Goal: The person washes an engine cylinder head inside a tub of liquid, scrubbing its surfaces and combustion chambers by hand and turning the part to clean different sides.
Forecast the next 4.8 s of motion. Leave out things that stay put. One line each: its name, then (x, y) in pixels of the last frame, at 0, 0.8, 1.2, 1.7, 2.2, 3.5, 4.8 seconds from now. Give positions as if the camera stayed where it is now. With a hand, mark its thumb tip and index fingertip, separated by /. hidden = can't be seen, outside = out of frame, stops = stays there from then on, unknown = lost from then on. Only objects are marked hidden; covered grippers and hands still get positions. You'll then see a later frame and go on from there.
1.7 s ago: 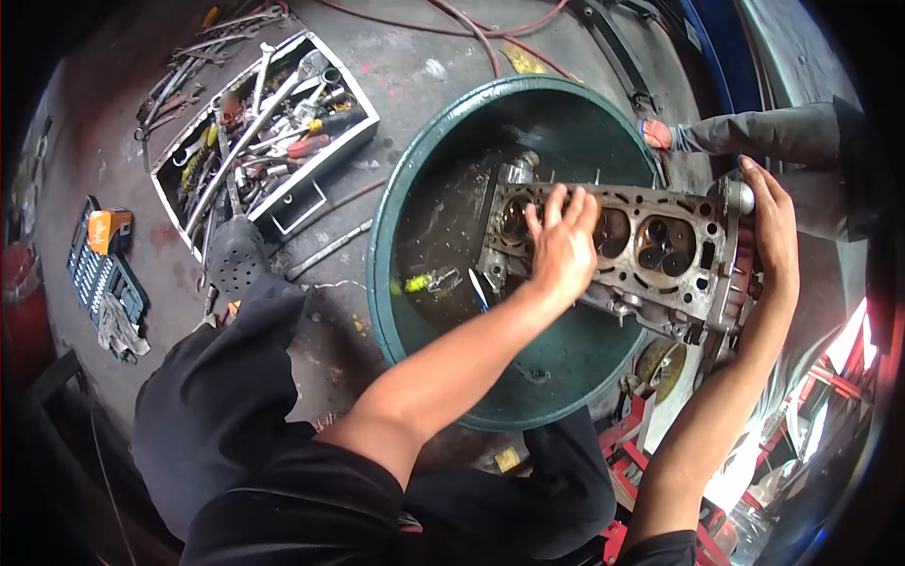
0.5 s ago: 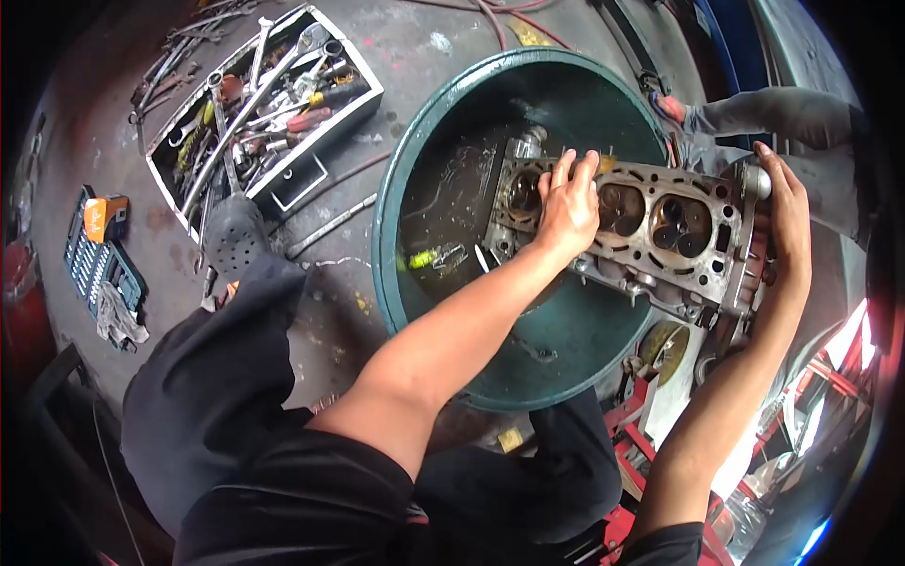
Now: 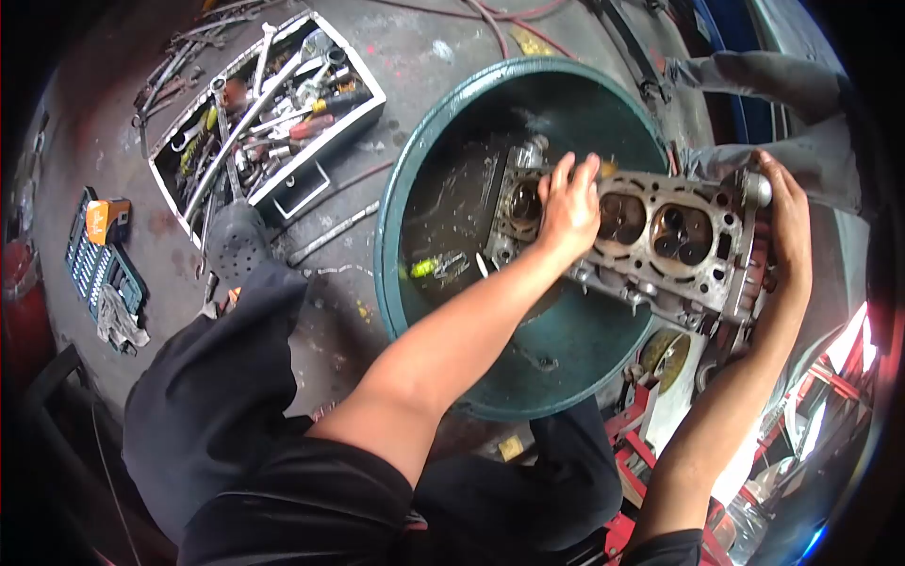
metal engine cylinder head: (632, 238) (632, 237) (633, 238) (641, 239) (636, 240) (631, 238) (646, 258)
small yellow-brown sponge: (605, 170) (574, 169) (617, 200) hidden hidden hidden hidden
left hand: (593, 192)/(592, 160) (565, 194)/(571, 165) (598, 219)/(606, 183) (485, 161)/(480, 153) (505, 181)/(506, 168) (531, 201)/(530, 172) (467, 320)/(465, 312)
right hand: (764, 155)/(751, 160) (767, 155)/(755, 155) (768, 152)/(757, 153) (764, 155)/(752, 154) (763, 154)/(750, 157) (765, 158)/(753, 158) (732, 103)/(739, 121)

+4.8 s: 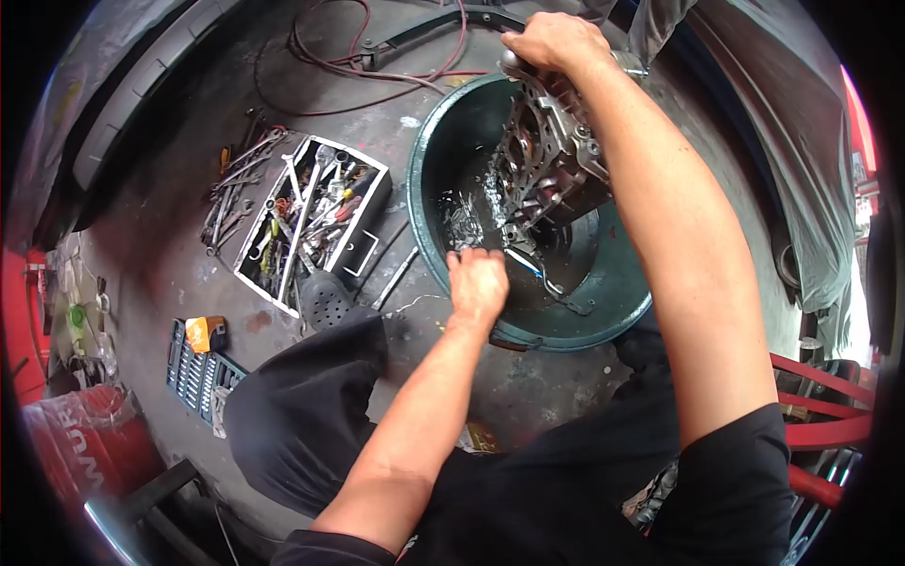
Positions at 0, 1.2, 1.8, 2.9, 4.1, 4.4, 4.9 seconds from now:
metal engine cylinder head: (554, 149) (606, 165) (573, 130) (556, 142) (559, 146) (556, 146) (547, 154)
left hand: (493, 265)/(493, 263) (508, 284)/(510, 271) (506, 248)/(491, 242) (528, 210)/(520, 206) (543, 190)/(527, 197) (531, 201)/(517, 208) (538, 203)/(530, 194)
right hand: (513, 39)/(541, 39) (628, 159)/(632, 120) (550, 13)/(568, 1) (544, 23)/(557, 25) (549, 24)/(557, 27) (545, 24)/(552, 23) (548, 24)/(560, 25)

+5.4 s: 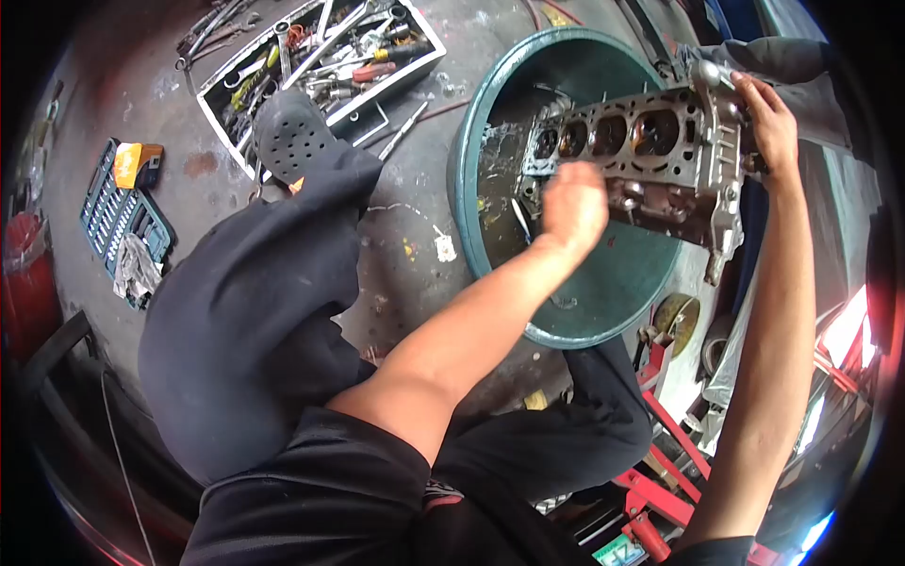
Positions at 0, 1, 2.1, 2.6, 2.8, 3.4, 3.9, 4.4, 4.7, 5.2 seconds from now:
left hand: (588, 194)/(586, 186) (577, 189)/(578, 169) (647, 200)/(653, 159) (636, 198)/(635, 150) (601, 196)/(601, 153) (580, 169)/(597, 123) (572, 149)/(569, 127) (621, 200)/(625, 166) (628, 199)/(637, 162) (621, 176)/(628, 145)

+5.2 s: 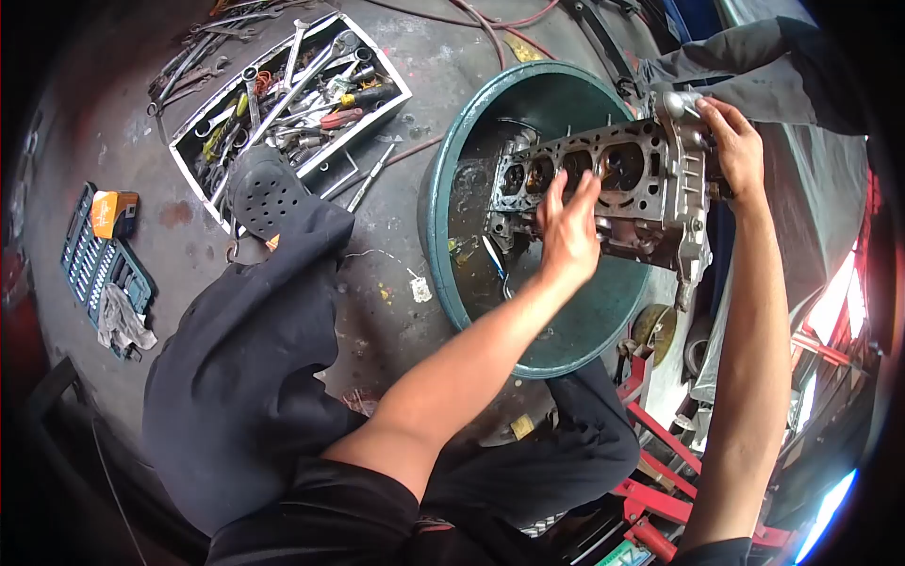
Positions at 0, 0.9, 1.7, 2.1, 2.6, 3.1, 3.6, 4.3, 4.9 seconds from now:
left hand: (588, 212)/(594, 182) (576, 147)/(575, 121) (629, 145)/(629, 119) (622, 144)/(627, 122) (639, 162)/(654, 131) (636, 194)/(658, 156) (640, 180)/(663, 150) (635, 227)/(658, 190) (637, 236)/(658, 196)

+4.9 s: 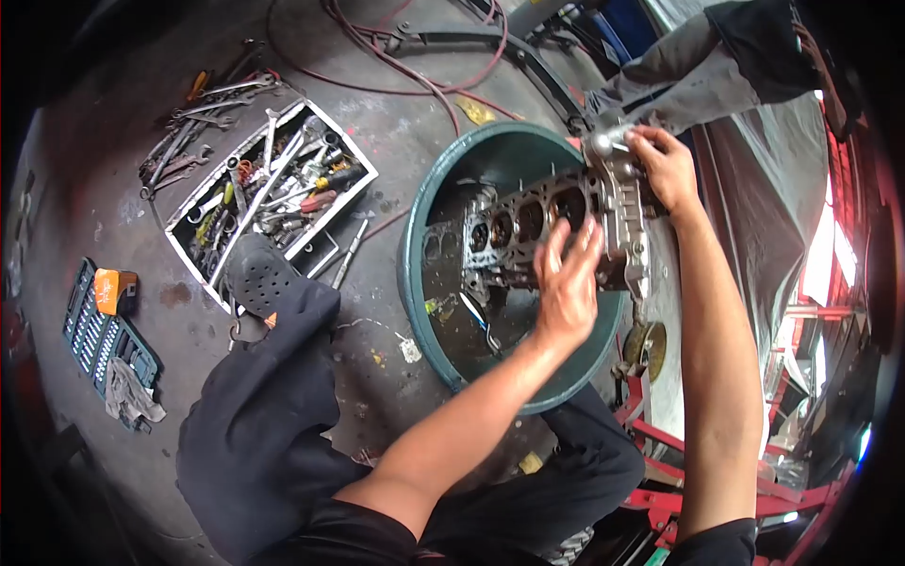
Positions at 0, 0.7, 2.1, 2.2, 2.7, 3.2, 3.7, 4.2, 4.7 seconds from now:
metal engine cylinder head: (559, 231) (601, 247) (623, 261) (623, 261) (637, 262) (637, 265) (634, 283) (622, 248) (605, 247)
left hand: (588, 269)/(599, 231) (580, 266)/(592, 236) (629, 266)/(652, 244) (627, 267)/(655, 245) (623, 273)/(651, 243) (621, 271)/(656, 246) (626, 278)/(656, 252) (590, 259)/(607, 229) (473, 278)/(466, 277)
right hand: (629, 137)/(631, 134) (647, 150)/(643, 149) (612, 293)/(581, 277) (613, 289)/(580, 277) (655, 272)/(614, 262) (643, 290)/(611, 273) (636, 297)/(628, 287) (670, 302)/(666, 294) (646, 148)/(647, 146)

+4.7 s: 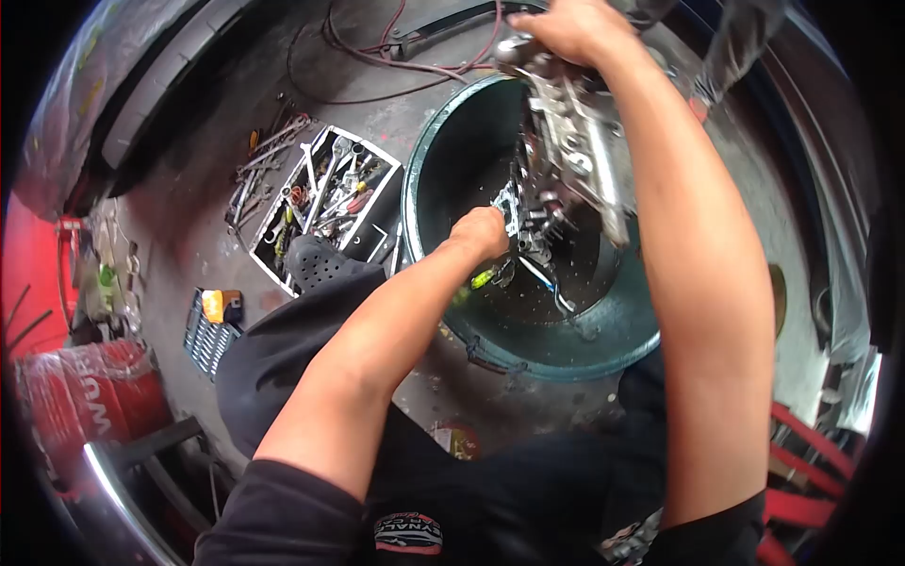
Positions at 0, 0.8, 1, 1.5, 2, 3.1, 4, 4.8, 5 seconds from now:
metal engine cylinder head: (566, 156) (546, 154) (543, 152) (546, 155) (545, 166) stops
left hand: (491, 235)/(489, 235) (483, 210)/(475, 204) (473, 201)/(467, 199) (489, 195)/(490, 190) (525, 218)/(521, 198) (531, 211)/(521, 178) (533, 202)/(527, 172) (542, 181)/(535, 135) (541, 176)/(535, 129)

